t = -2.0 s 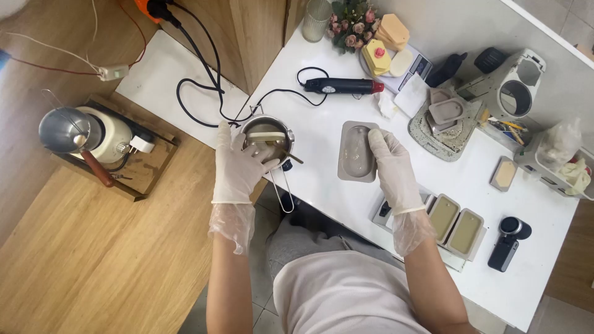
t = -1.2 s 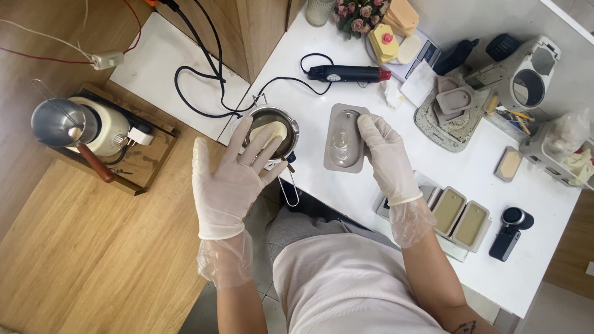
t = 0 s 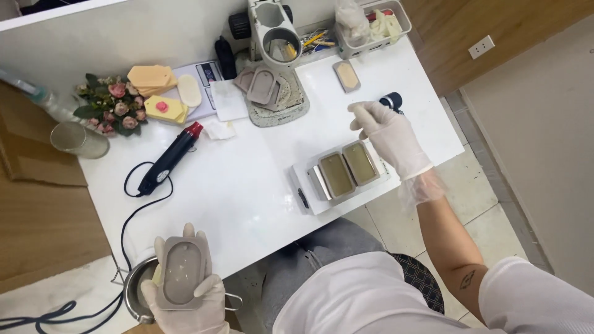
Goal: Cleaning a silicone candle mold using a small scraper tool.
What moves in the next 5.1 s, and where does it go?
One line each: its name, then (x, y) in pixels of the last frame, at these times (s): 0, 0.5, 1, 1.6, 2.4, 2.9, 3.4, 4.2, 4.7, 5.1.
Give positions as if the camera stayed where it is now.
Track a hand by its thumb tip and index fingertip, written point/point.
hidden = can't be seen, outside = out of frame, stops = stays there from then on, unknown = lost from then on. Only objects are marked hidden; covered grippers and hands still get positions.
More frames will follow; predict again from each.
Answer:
grey silicone mold: (183, 272) (182, 327) outside outside outside outside outside (135, 326) (138, 320) (140, 318)
yellow-handled scraper: hidden hidden hidden (306, 12) (172, 295) (139, 310) (144, 304) (156, 310) (161, 313) (166, 321)
right hand: (356, 111)/(347, 112) (331, 49)/(332, 48) (296, 49)/(299, 48) (310, 20)/(309, 18) (185, 290)/(164, 288) (156, 306)/(132, 307) (178, 283)/(135, 299) (184, 295)/(150, 306) (187, 297)/(153, 311) (184, 313)/(157, 317)

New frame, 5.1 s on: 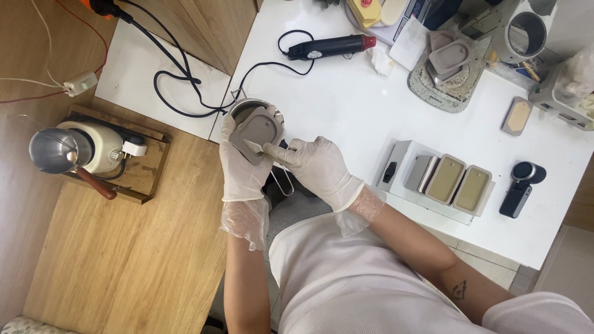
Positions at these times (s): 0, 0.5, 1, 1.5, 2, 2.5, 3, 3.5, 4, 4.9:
grey silicone mold: (255, 135) (217, 153) (220, 193) (218, 157) (228, 95) (226, 94) (224, 95) (223, 94) (221, 93) (211, 101)
yellow-handled scraper: (267, 154) (299, 126) (288, 138) (282, 134) (283, 131) (288, 133) (293, 136) (300, 138) (303, 142) (296, 142)
left hand: (225, 117)/(259, 107) (173, 140)/(217, 120) (196, 188)/(226, 165) (196, 149)/(224, 130) (212, 80)/(236, 71) (209, 79)/(238, 72) (207, 79)/(236, 71) (204, 79)/(234, 70) (201, 76)/(232, 68) (190, 86)/(218, 76)
right hand: (281, 162)/(265, 146) (307, 131)/(298, 125) (292, 145)/(287, 132) (293, 144)/(280, 131) (292, 141)/(279, 129) (305, 145)/(285, 131) (317, 148)/(291, 131) (323, 151)/(296, 133) (296, 152)/(296, 152) (290, 155)/(287, 151)

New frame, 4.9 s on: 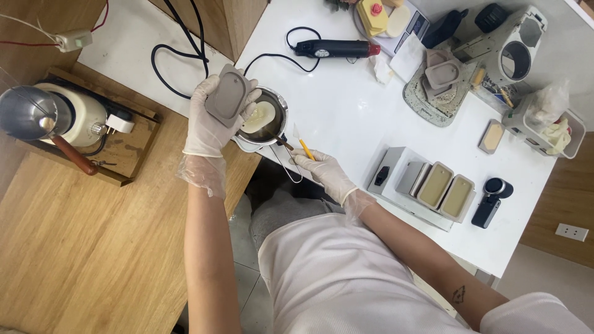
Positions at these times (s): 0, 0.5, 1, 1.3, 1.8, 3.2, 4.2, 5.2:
grey silicone mold: (228, 96) (238, 111) (263, 126) (272, 128) (275, 126) (283, 116) (284, 122) (220, 130)
yellow-handled scraper: (303, 146) (322, 128) (289, 126) (303, 108) (293, 124) (301, 118) (297, 129) (299, 119)
left hand: (212, 78)/(237, 73) (214, 94)/(248, 80) (239, 106)/(273, 88) (246, 105)/(272, 92) (260, 103)/(284, 84) (269, 98)/(297, 80) (269, 97)/(301, 84) (190, 112)/(230, 97)
right hand: (297, 158)/(293, 155) (326, 137)/(317, 130) (300, 139)/(290, 117) (314, 125)/(303, 97) (309, 135)/(292, 115) (312, 131)/(302, 113) (309, 141)/(296, 123) (308, 123)/(294, 118)

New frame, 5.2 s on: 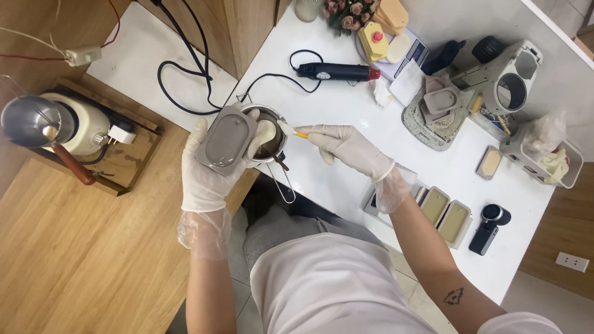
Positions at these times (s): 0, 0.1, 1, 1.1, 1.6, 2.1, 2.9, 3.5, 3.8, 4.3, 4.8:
grey silicone mold: (226, 140) (223, 143) (233, 121) (233, 120) (231, 120) (231, 121) (230, 120) (247, 124) (257, 129) stops
yellow-handled scraper: (301, 135) (294, 140) (300, 141) (302, 142) (304, 145) (292, 150) (297, 159) (284, 131) (288, 126) (281, 133) (272, 148)
left hand: (199, 121)/(237, 110) (196, 124)/(232, 110) (214, 105)/(237, 95) (214, 104)/(238, 95) (211, 103)/(235, 93) (212, 104)/(235, 95) (210, 104)/(233, 96) (231, 103)/(260, 94) (241, 103)/(271, 98) (243, 102)/(273, 96) (241, 108)/(267, 102)
right hand: (309, 139)/(297, 133) (304, 143)/(292, 138) (312, 154)/(296, 138) (312, 155)/(298, 140) (320, 157)/(302, 140) (305, 163)/(292, 146) (318, 173)/(295, 154) (297, 142)/(288, 123) (301, 138)/(288, 117) (308, 147)/(283, 128) (289, 158)/(274, 143)

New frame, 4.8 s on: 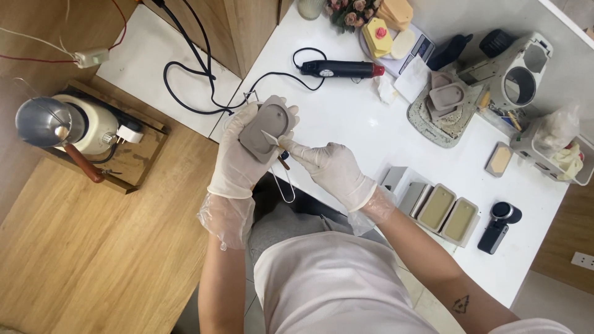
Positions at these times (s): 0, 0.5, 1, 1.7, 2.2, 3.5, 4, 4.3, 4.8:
grey silicone mold: (265, 129) (267, 137) (265, 131) (241, 116) (242, 113) (240, 113) (234, 112) (227, 113) (228, 116)
yellow-handled scraper: (281, 146) (270, 164) (287, 152) (286, 151) (286, 154) (300, 159) (306, 158) (296, 159) (305, 142)
left hand: (251, 106)/(276, 100) (251, 115)/(280, 109) (245, 104)/(287, 104) (222, 101)/(249, 93) (220, 100)/(247, 89) (219, 99)/(246, 90) (214, 96)/(241, 87) (207, 97)/(234, 88) (207, 97)/(236, 90)
right hand: (298, 156)/(283, 141) (281, 174)/(268, 155) (300, 154)/(286, 150) (292, 165)/(285, 147) (297, 169)/(285, 149) (308, 172)/(299, 156) (307, 165)/(307, 152) (299, 165)/(297, 160) (311, 151)/(307, 145)

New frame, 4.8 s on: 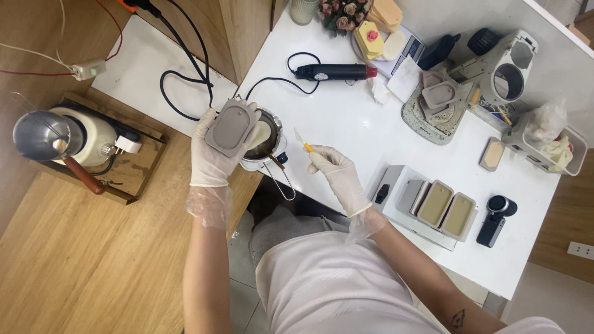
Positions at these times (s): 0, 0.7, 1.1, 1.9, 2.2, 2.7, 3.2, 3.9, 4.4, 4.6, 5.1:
grey silicone mold: (230, 128) (264, 128) (305, 155) (344, 86) (359, 81) (356, 74) (331, 75) (195, 116) (226, 103) (238, 92) (237, 107)
yellow-handled scraper: (307, 148) (332, 96) (318, 121) (387, 68) (402, 71) (389, 73) (375, 75) (244, 116) (261, 108) (276, 104) (318, 106)
left hand: (209, 110)/(237, 102) (239, 105)/(273, 93) (283, 119)/(316, 133) (306, 114)/(288, 99) (308, 109)/(277, 55) (428, 119)/(403, 35) (249, 86)/(232, 45) (159, 111)/(191, 81) (197, 110)/(226, 93) (209, 73)/(242, 50) (218, 80)/(246, 71)
right hand: (313, 156)/(309, 151) (330, 109)/(329, 99) (326, 126)/(317, 131) (383, 78)/(365, 85) (395, 80)/(380, 87) (400, 99)/(385, 102) (367, 89)/(352, 93) (231, 127)/(227, 123) (266, 122)/(260, 112) (283, 117)/(277, 103) (328, 119)/(321, 105)

